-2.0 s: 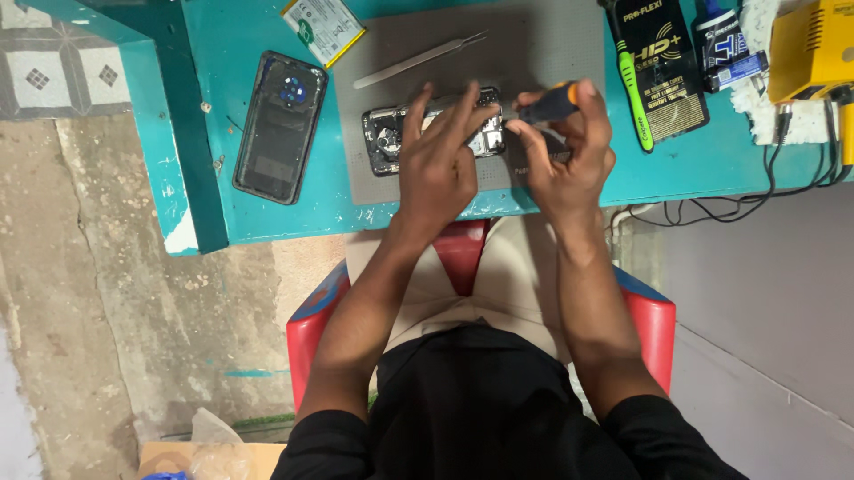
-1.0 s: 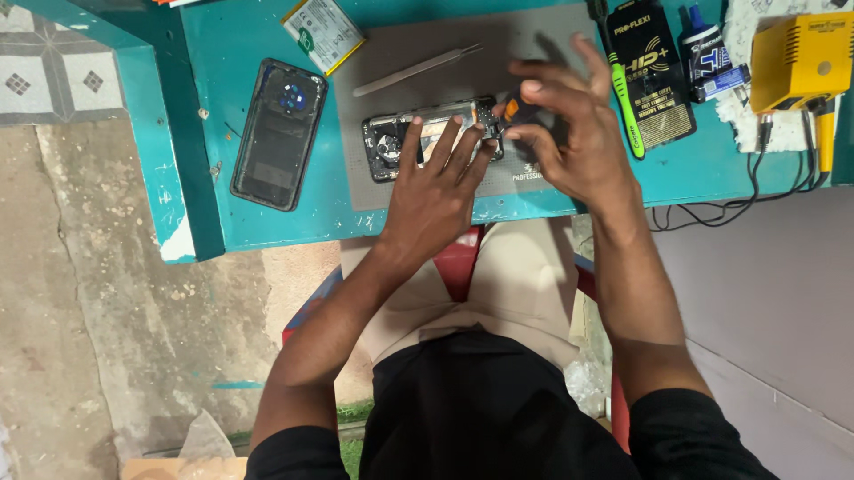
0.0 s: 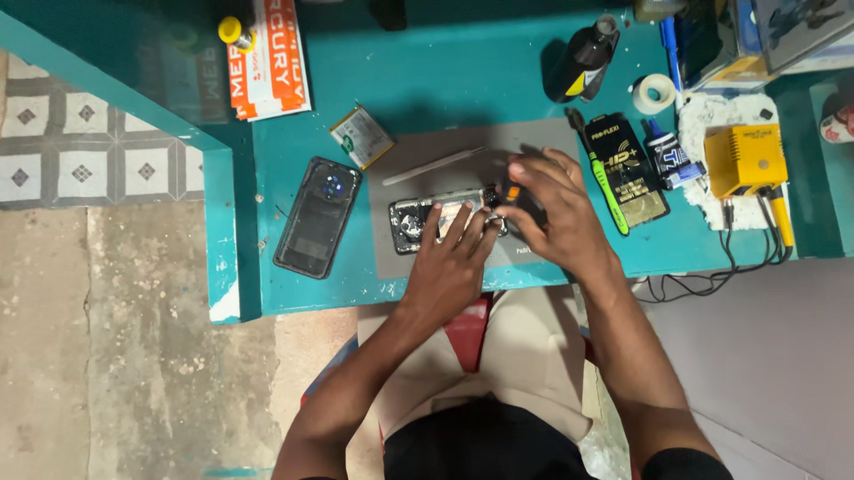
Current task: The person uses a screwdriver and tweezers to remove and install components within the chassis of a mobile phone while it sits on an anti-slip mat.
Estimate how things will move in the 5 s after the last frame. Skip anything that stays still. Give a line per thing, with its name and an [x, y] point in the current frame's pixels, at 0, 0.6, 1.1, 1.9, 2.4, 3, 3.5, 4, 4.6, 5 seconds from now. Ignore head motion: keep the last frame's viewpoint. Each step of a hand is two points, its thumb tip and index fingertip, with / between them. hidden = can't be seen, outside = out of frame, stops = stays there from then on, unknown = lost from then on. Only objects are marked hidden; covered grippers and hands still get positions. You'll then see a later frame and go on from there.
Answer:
dark blue and orange screwdriver: [511, 193] [529, 200] [520, 199] [525, 190] [523, 190] [522, 191] [520, 195] [525, 187] stops
right hand: [501, 211]/[514, 166] [503, 221]/[539, 178] [500, 219]/[527, 176] [510, 219]/[531, 166] [504, 212]/[533, 162] [515, 212]/[531, 172] [519, 210]/[525, 176] [518, 210]/[537, 165] stops

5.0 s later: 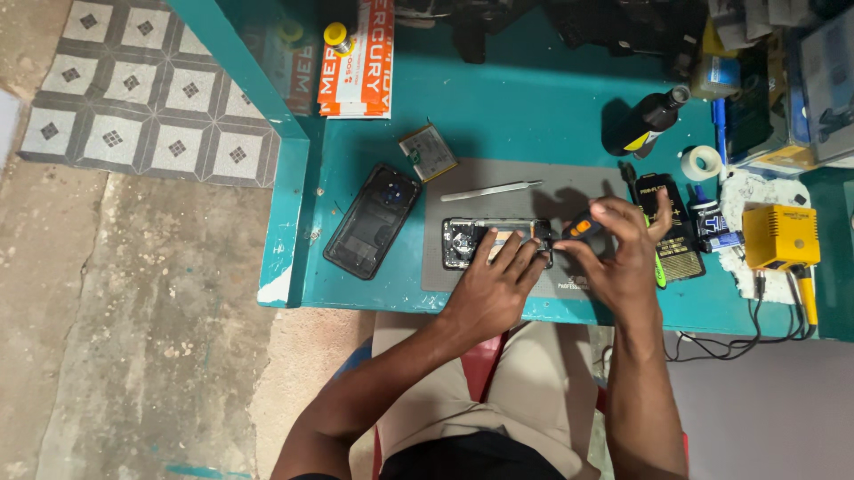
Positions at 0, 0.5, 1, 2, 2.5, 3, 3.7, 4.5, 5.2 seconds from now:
dark blue and orange screwdriver: [578, 228] [575, 228] [576, 226] [583, 225] [582, 226] [586, 230] [582, 234] [624, 240] [612, 237]
left hand: [526, 285]/[538, 253] [524, 287]/[536, 254] [523, 288]/[536, 255] [522, 284]/[537, 253] [519, 282]/[537, 254] [518, 286]/[533, 258] [518, 289]/[537, 260] [515, 293]/[533, 264] [527, 284]/[521, 280]
right hand: [557, 246]/[596, 207] [560, 246]/[590, 210] [549, 250]/[592, 208] [549, 238]/[589, 205] [549, 238]/[589, 208] [552, 239]/[589, 212] [552, 246]/[584, 220] [588, 256]/[621, 231] [580, 252]/[606, 222]

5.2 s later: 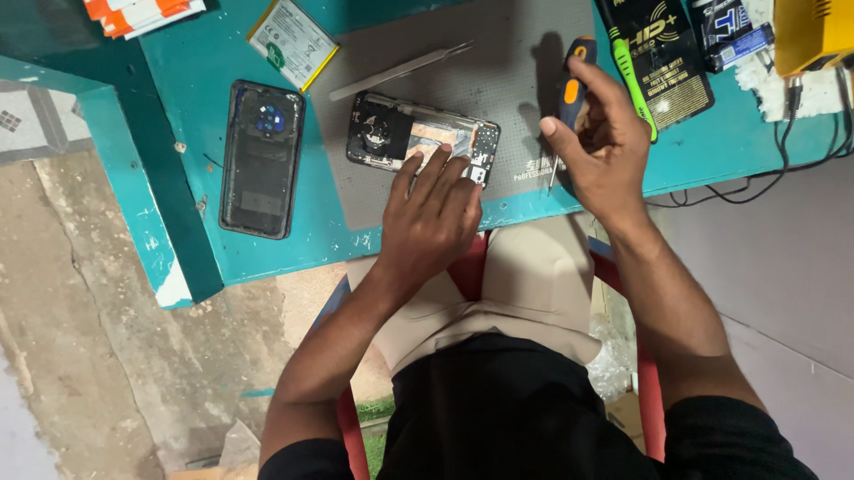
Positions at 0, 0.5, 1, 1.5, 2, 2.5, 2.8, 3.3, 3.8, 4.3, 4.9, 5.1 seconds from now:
dark blue and orange screwdriver: [568, 107] [617, 93] [594, 58] [573, 60] [540, 79] stops
opened phone chassis: [422, 140] [421, 146] [423, 145] [421, 147] [418, 155] [463, 132] [533, 81] [635, 46] [634, 36] [623, 41] [617, 50] [613, 48]
thin black phone rim frame: [262, 159] [262, 159] [262, 159] [262, 159] [262, 159] [262, 159] [262, 159] [262, 159] [276, 166] [280, 158] [182, 174] [161, 191]
left hand: [474, 189]/[466, 186] [472, 197]/[464, 188] [475, 200]/[470, 186] [471, 200]/[467, 188] [348, 202]/[361, 189] [318, 204]/[330, 176] [327, 201]/[339, 175] [319, 214]/[324, 191] [289, 209]/[227, 177] [301, 223]/[210, 172] [224, 250]/[122, 207] [205, 250]/[98, 212]
right hand: [543, 122]/[575, 66] [582, 103]/[646, 50] [544, 118]/[559, 66] [533, 122]/[557, 72] [447, 209]/[474, 109] [472, 175]/[540, 74] [567, 143]/[569, 86] [677, 113]/[607, 70] [675, 103]/[616, 68] [669, 117]/[605, 81] [666, 120]/[603, 88] [665, 119]/[602, 88]

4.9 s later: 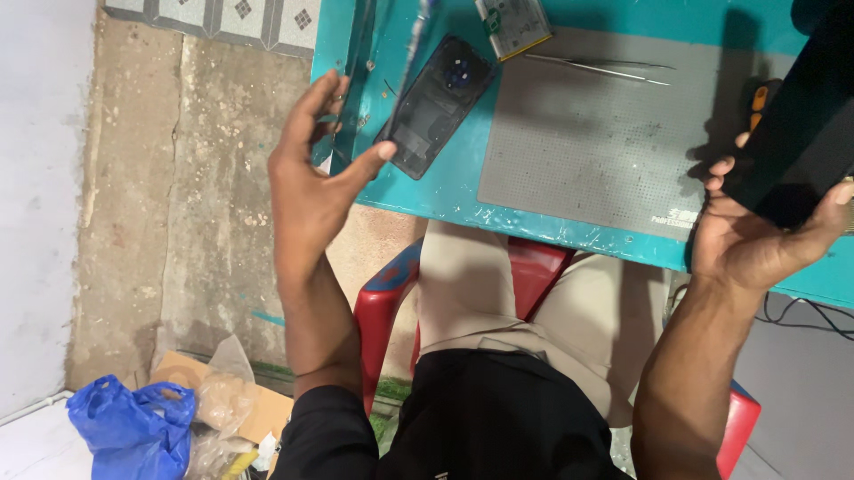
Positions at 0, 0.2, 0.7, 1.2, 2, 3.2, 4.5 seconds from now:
opened phone chassis: [809, 127] [803, 125] [804, 127] [805, 121] [809, 118] [595, 167] [590, 167]
thin black phone rim frame: [378, 73] [356, 79] [355, 79] [384, 79] [437, 95] [430, 99] [430, 99]
left hand: [392, 149]/[330, 74] [377, 142]/[315, 68] [373, 142]/[312, 72] [394, 144]/[333, 75] [434, 150]/[392, 82] [535, 204]/[535, 130] [518, 146]/[521, 137]
right hand: [836, 204]/[771, 158] [831, 204]/[768, 158] [834, 202]/[774, 160] [830, 203]/[761, 161] [834, 199]/[777, 149] [594, 219]/[652, 138] [593, 215]/[654, 129]

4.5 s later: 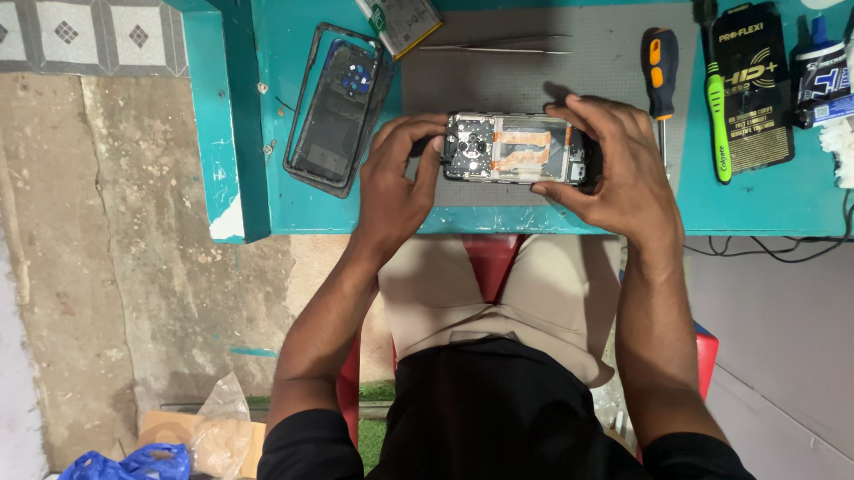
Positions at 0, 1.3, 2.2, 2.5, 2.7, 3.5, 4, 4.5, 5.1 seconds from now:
dark blue and orange screwdriver: [660, 93] [660, 93] [660, 93] [660, 93] [660, 93] [697, 122] [547, 102] [525, 97] [518, 94]
left hand: [438, 142]/[440, 131] [491, 196]/[476, 117] [493, 191]/[478, 141] [492, 189]/[469, 150] [492, 189]/[464, 154] [482, 204]/[466, 152] [480, 199]/[475, 131] stops
right hand: [533, 194]/[574, 96] [535, 192]/[580, 92] [538, 192]/[595, 89] [543, 187]/[598, 84] [548, 186]/[596, 89] [677, 124]/[766, 80] [545, 104]/[636, 57] [533, 108]/[602, 59] [529, 107]/[591, 57]

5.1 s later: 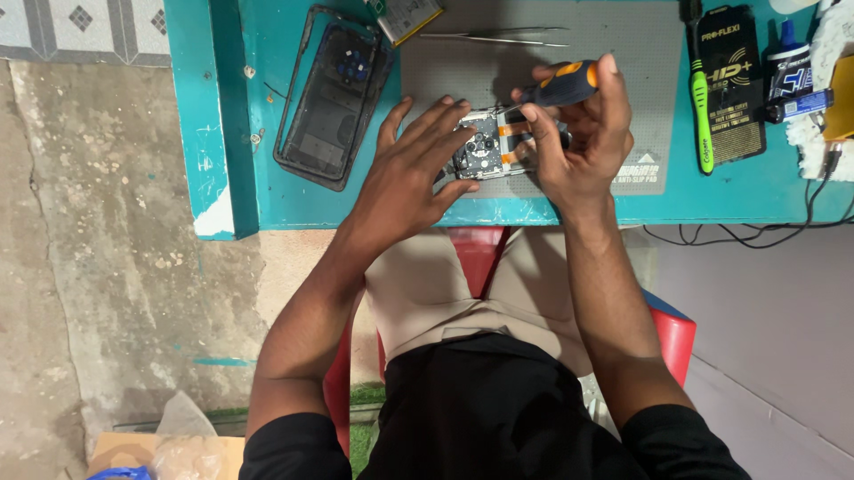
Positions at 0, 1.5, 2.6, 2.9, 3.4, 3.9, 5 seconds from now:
dark blue and orange screwdriver: [556, 88] [517, 94] [527, 75] stops
left hand: [475, 192]/[473, 130] [477, 190]/[473, 129] [489, 103]/[500, 97] [496, 101]/[492, 101] [498, 103]/[499, 91] [505, 104]/[498, 91] [496, 96]/[501, 88]
right hand: [530, 105]/[604, 57] [495, 111]/[529, 57] [536, 86]/[539, 36] [494, 109]/[549, 42] [504, 109]/[549, 40] [509, 93]/[551, 33] [509, 113]/[554, 43]

